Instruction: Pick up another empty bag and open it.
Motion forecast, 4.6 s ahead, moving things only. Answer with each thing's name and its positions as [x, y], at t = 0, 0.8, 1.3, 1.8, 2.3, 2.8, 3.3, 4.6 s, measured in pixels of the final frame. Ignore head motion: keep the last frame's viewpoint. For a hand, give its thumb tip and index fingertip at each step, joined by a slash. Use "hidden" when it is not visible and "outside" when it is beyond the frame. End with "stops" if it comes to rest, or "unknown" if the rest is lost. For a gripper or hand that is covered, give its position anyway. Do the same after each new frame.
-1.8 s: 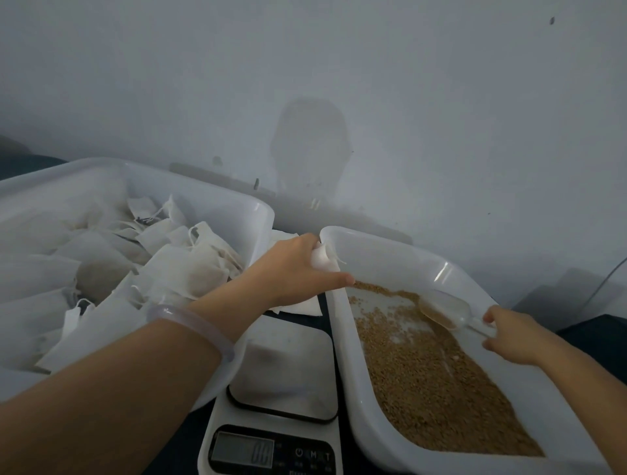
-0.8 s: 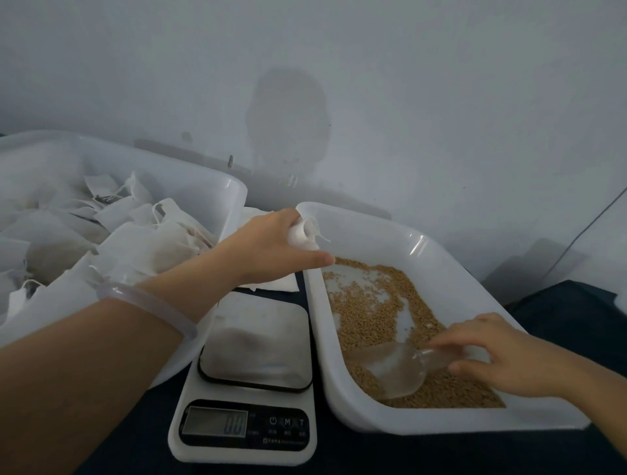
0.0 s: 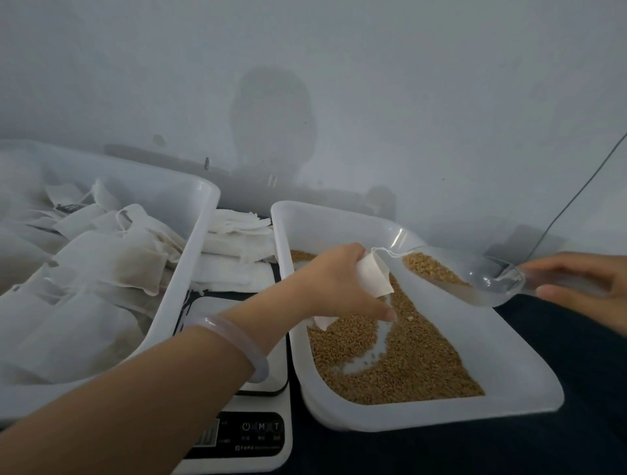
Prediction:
clear plastic scoop: [472, 278] [458, 300] [434, 280] [459, 275] [444, 357] [441, 283] [436, 277] [341, 354]
white drawstring filter bag: [370, 278] [378, 300] [373, 304] [365, 305] [364, 298] [366, 316] [361, 318] [285, 270]
left hand: [399, 314]/[376, 271] [407, 336]/[379, 295] [400, 330]/[373, 288] [389, 310]/[364, 292] [392, 298]/[367, 277] [387, 326]/[367, 295] [386, 326]/[367, 294] [329, 221]/[289, 221]
right hand: [537, 294]/[513, 269] [521, 307]/[490, 286] [489, 271]/[455, 253] [507, 268]/[495, 249] [492, 363]/[469, 340] [507, 287]/[484, 263] [498, 273]/[473, 249] [274, 258]/[282, 252]

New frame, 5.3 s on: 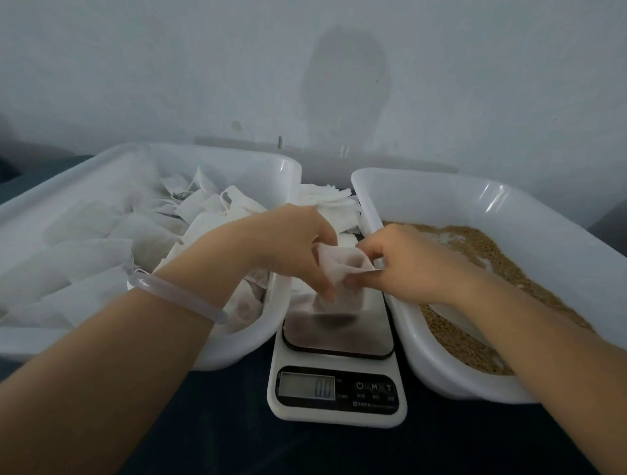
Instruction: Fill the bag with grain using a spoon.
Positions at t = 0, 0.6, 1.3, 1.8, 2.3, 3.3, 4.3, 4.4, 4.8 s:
white drawstring filter bag: [342, 275] [341, 292] [344, 274] [343, 274] [343, 275] [346, 274] [259, 135] [246, 165] [251, 216]
left hand: [340, 294]/[329, 271] [335, 277]/[339, 278] [335, 283]/[333, 274] [331, 284]/[326, 272] [335, 285]/[333, 273] [350, 300]/[331, 280] [259, 147]/[255, 163] [249, 180]/[247, 187] [248, 223]/[237, 213]
right hand: [344, 276]/[354, 285] [341, 289]/[339, 288] [339, 298]/[333, 229] [340, 293]/[332, 233] [341, 293]/[330, 242] [343, 299]/[327, 241] [381, 194]/[369, 174] [382, 197]/[366, 177] [382, 203]/[366, 186]

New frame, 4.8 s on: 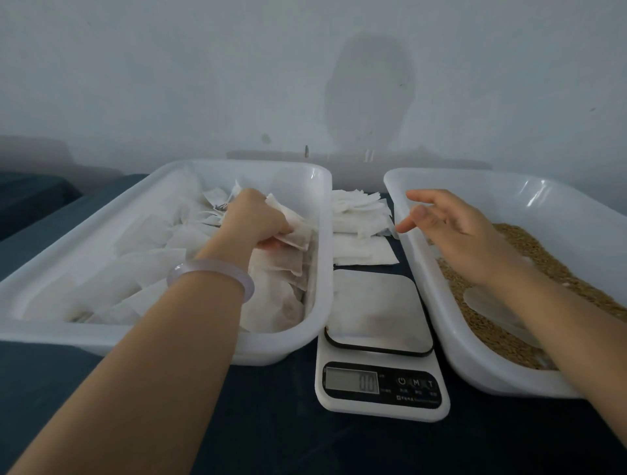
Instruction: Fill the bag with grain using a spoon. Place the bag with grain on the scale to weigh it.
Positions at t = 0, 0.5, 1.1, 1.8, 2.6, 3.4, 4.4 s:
white drawstring filter bag: hidden hidden hidden hidden hidden [373, 201] [389, 219]
left hand: [286, 230]/[276, 221] [278, 276]/[262, 251] [309, 255]/[302, 250] [313, 213]/[320, 193] [310, 215]/[317, 195] [351, 201]/[342, 168] [358, 192]/[362, 208]
right hand: [417, 206]/[399, 190] [408, 205]/[400, 193] [390, 230]/[388, 212] [343, 259]/[354, 253] [341, 232]/[338, 231] [377, 172]/[378, 197] [392, 214]/[395, 200]

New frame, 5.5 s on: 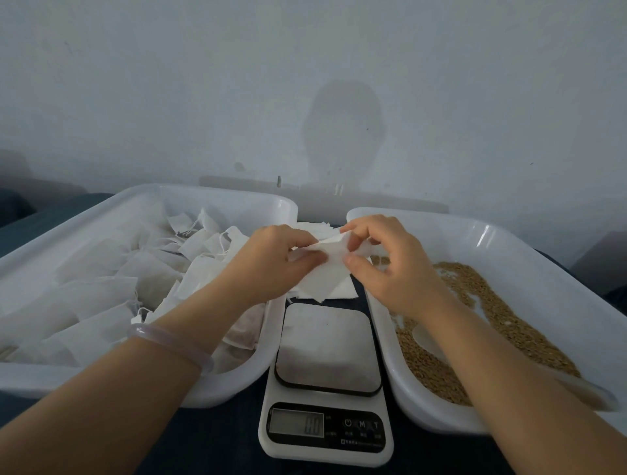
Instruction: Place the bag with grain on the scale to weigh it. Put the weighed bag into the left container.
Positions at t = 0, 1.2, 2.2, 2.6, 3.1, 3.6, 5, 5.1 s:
clear plastic scoop: [436, 348] [436, 348] [436, 348] [436, 348] [487, 334] [577, 325] [547, 346] [556, 342]
white drawstring filter bag: [326, 266] [343, 254] [361, 253] [344, 245] [356, 269] [375, 296] [433, 260] [443, 265]
left hand: [327, 255]/[321, 256] [293, 258]/[304, 252] [373, 248]/[355, 240] [359, 255]/[339, 249] [393, 283]/[382, 263] [386, 333]/[371, 296] [503, 283]/[447, 235] [508, 290]/[455, 243]
right hand: [339, 254]/[346, 252] [353, 262]/[336, 259] [355, 255]/[350, 240] [422, 232]/[420, 229] [555, 365]/[559, 343] outside [592, 347]/[563, 319] [598, 346]/[574, 319]

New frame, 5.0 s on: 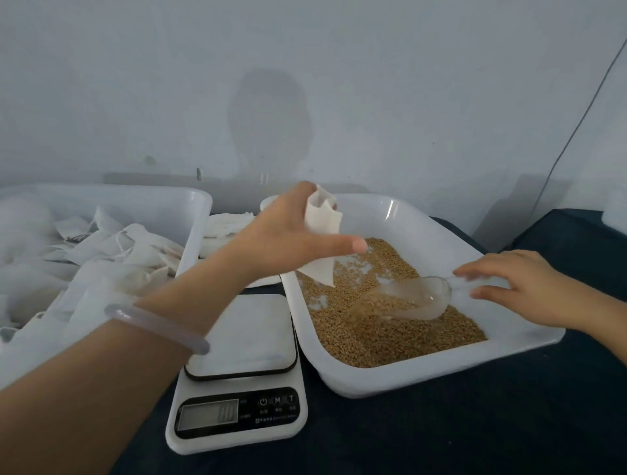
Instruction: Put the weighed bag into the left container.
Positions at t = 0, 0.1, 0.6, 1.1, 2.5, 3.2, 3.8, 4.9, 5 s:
clear plastic scoop: [423, 297] [427, 291] [446, 241] [436, 245] [390, 243] [383, 234] [388, 224] [396, 217] [393, 218]
white drawstring filter bag: [321, 233] [334, 237] [358, 273] [356, 272] [358, 288] [357, 288] [345, 289] stops
left hand: [374, 246]/[337, 209] [383, 252]/[347, 216] [391, 303]/[356, 257] [396, 292]/[354, 258] [391, 299]/[345, 264] [392, 290]/[345, 258] [386, 275]/[347, 247] [363, 289]/[353, 242] [362, 288]/[352, 242]
right hand: [468, 293]/[447, 273] [471, 291]/[453, 272] [514, 242]/[485, 214] [500, 245]/[473, 222] [438, 217]/[413, 203] [425, 197]/[396, 185] [441, 191]/[413, 179] [433, 176]/[413, 161] [442, 173]/[420, 155]

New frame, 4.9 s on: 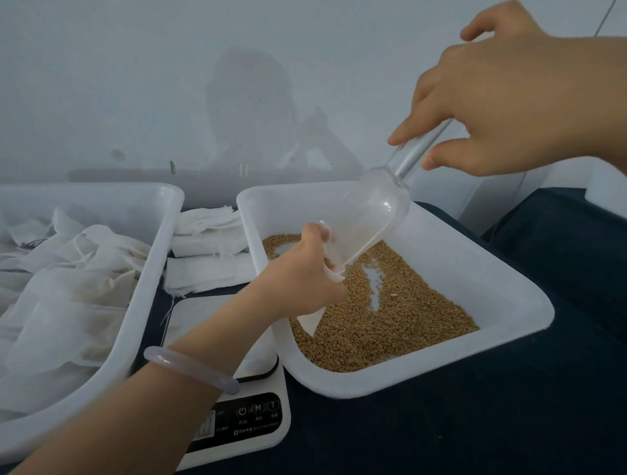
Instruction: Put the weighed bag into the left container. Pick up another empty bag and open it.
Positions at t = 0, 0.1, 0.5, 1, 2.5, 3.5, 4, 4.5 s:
clear plastic scoop: [374, 206] [373, 206] [416, 250] [421, 276] [396, 310] [386, 313] stops
white drawstring filter bag: [323, 287] [323, 287] [315, 270] [321, 270] [317, 281] [351, 257] [336, 253] [279, 237]
left hand: [345, 283]/[333, 234] [344, 283]/[332, 234] [336, 268]/[328, 223] [338, 276]/[330, 228] [334, 271]/[349, 228] [354, 274]/[350, 248] [330, 239]/[326, 250] [272, 239]/[263, 246]
right hand: [414, 158]/[392, 143] [423, 155]/[400, 136] [453, 213]/[431, 199] [464, 275]/[449, 258] [435, 305]/[424, 288] [363, 244]/[360, 240] [353, 242]/[338, 239] [272, 244]/[281, 239]

